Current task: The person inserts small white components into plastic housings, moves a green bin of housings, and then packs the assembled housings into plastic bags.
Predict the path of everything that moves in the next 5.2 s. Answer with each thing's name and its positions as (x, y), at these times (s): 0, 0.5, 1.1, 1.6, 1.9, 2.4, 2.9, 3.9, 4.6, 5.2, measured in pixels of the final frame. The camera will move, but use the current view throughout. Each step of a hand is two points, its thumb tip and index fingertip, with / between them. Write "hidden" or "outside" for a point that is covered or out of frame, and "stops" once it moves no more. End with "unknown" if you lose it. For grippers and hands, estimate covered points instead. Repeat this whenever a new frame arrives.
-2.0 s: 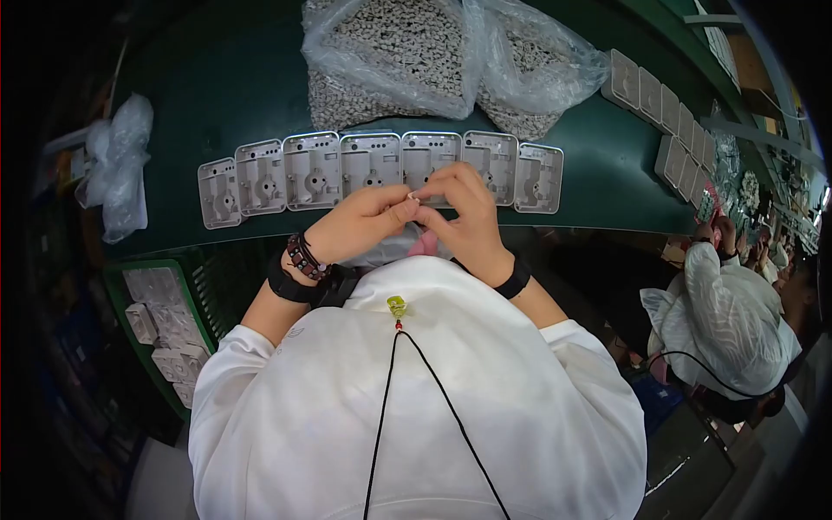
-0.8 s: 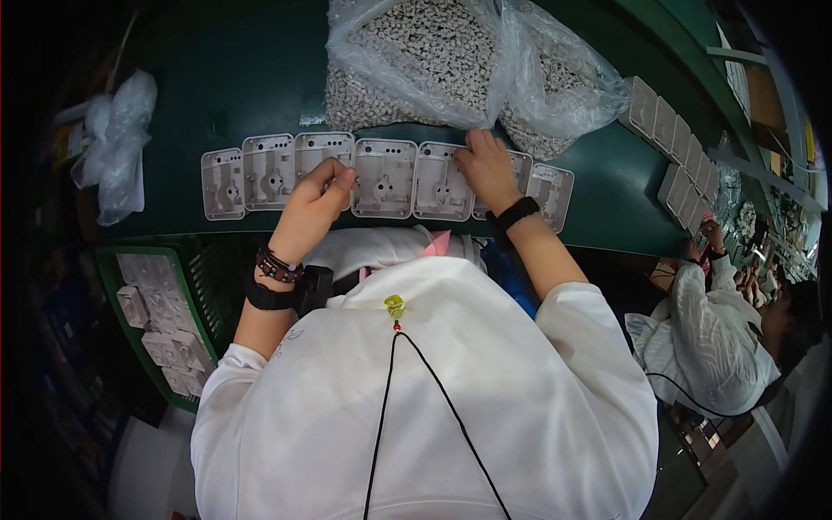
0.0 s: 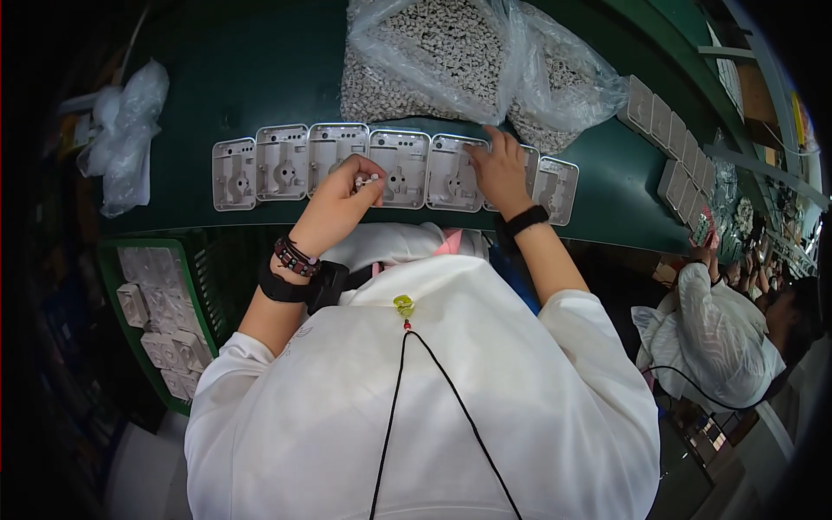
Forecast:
handful of small white components: (367, 179) (355, 186) (361, 198) (350, 192) (339, 202) (273, 171) (282, 182) (311, 174) (326, 177) (308, 191)
left hand: (379, 183)/(381, 179) (362, 196)/(372, 183) (345, 191)/(346, 188) (365, 199)/(361, 191) (359, 215)/(351, 204) (278, 173)/(281, 163) (285, 186)/(292, 175) (315, 177)/(318, 168) (320, 183)/(326, 170) (315, 200)/(302, 196)
right hand: (477, 162)/(470, 147) (432, 169)/(423, 153) (368, 202)/(371, 182) (377, 204)/(375, 189) (372, 214)/(372, 206) (403, 143)/(406, 139) (411, 151)/(407, 145) (408, 137)/(407, 133) (407, 153)/(402, 135) (314, 192)/(317, 185)

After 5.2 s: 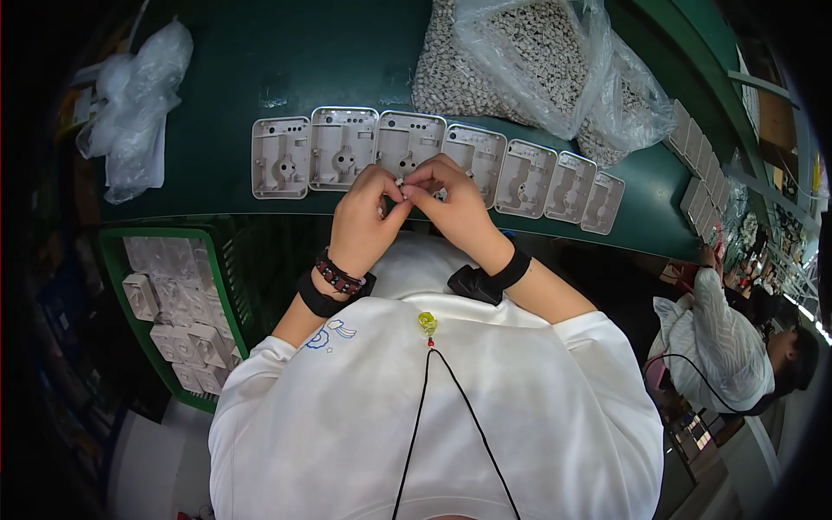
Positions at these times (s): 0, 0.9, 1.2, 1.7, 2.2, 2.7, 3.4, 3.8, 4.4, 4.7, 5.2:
handful of small white components: (402, 190) (303, 175) (318, 174) (336, 167) (313, 165) (300, 182) (263, 181) (271, 182) hidden hidden hidden
left hand: (410, 200)/(395, 195) (315, 173)/(312, 160) (322, 184)/(325, 159) (330, 174)/(334, 164) (320, 178)/(308, 176) (308, 185)/(298, 178) (271, 187)/(262, 170) (279, 188)/(263, 164) (264, 182)/(232, 164) (248, 196)/(221, 181) (254, 191)/(237, 177)
right hand: (409, 191)/(410, 183) (415, 131)/(414, 126) (424, 138)/(418, 129) (343, 169)/(335, 151) (324, 166)/(326, 157) (324, 167)/(324, 160) (345, 129)/(342, 127) (288, 185)/(280, 173) (287, 147)/(285, 141) (287, 146)/(288, 142) (341, 148)/(330, 135)

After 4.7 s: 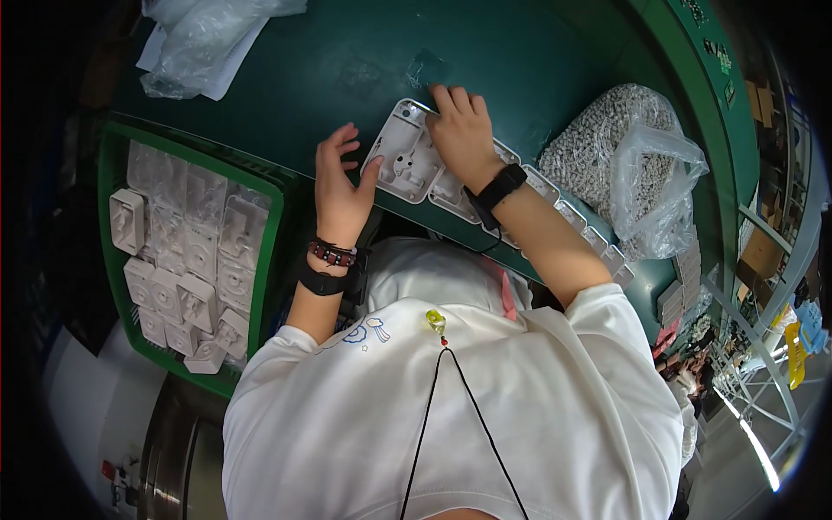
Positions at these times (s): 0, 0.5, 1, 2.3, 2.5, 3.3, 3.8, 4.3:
left hand: (377, 162)/(353, 128) (391, 162)/(381, 136) (647, 225)/(654, 220) (684, 236)/(683, 231) (696, 239)/(692, 232) (708, 253)/(703, 248) (694, 279)/(695, 285) (674, 318)/(662, 321)
right hand: (436, 129)/(437, 125) (513, 174)/(512, 158) (654, 273)/(660, 267) (690, 187)/(689, 184) (699, 191)/(696, 186) (726, 261)/(725, 260) (706, 311)/(712, 309) (667, 322)/(672, 319)

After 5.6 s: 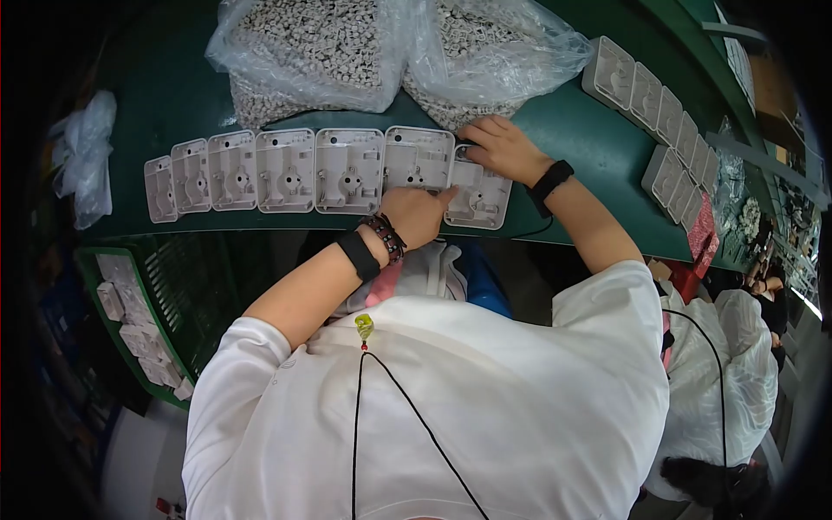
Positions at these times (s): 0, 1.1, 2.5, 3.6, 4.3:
handful of small white components: hidden (423, 184) hidden (278, 195) (318, 193)
left hand: (442, 207)/(453, 191) (418, 171)/(429, 200) (349, 180)/(364, 180) (250, 141)/(313, 158) (327, 202)/(335, 198)
right hand: (481, 157)/(474, 151) (431, 184)/(437, 183) (412, 148)/(402, 147) (294, 194)/(289, 181) (321, 206)/(320, 189)

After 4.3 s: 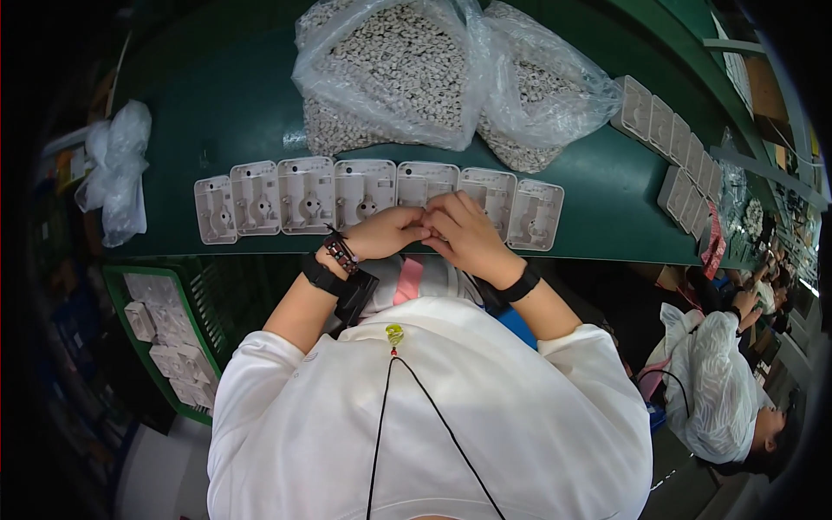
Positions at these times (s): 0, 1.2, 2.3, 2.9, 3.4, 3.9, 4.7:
handful of small white components: (424, 224) (410, 223) hidden (305, 205) (320, 239) hidden hidden
left hand: (429, 231)/(433, 228) (413, 229)/(418, 227) (339, 194)/(340, 186) (312, 204)/(313, 196) (326, 247)/(328, 238) (312, 229)/(309, 211) (330, 236)/(329, 210)
right hand: (431, 236)/(434, 222) (422, 230)/(421, 221) (394, 216)/(388, 203) (374, 210)/(379, 210) (333, 247)/(329, 243) (347, 172)/(347, 168) (346, 182)/(345, 177)

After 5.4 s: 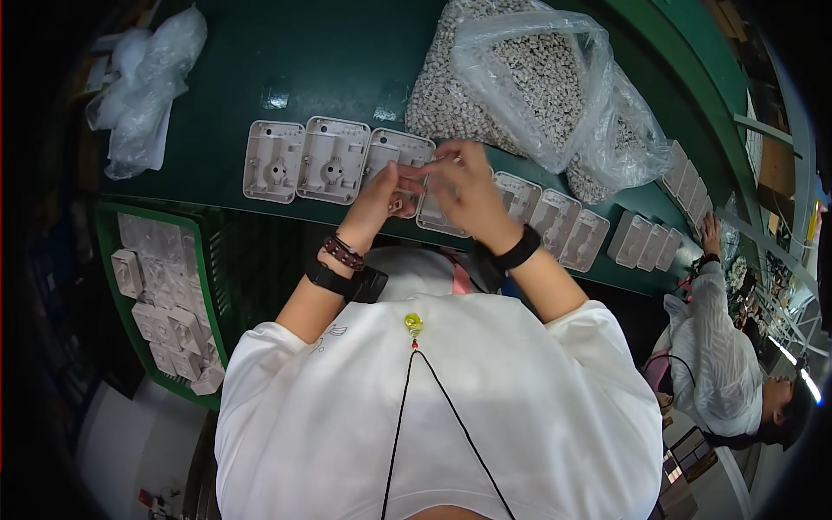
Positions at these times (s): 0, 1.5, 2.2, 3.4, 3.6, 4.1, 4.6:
left hand: (402, 170)/(420, 174) (375, 158)/(366, 147) (358, 177)/(350, 159) (393, 150)/(389, 131) (395, 156)/(390, 142) (410, 152)/(405, 136) (425, 144)/(424, 130)
right hand: (438, 188)/(432, 177) (429, 158)/(430, 152) (386, 142)/(381, 138) (622, 130)/(618, 123) (626, 126)/(624, 121) (652, 134)/(654, 132) (654, 122)/(650, 121)

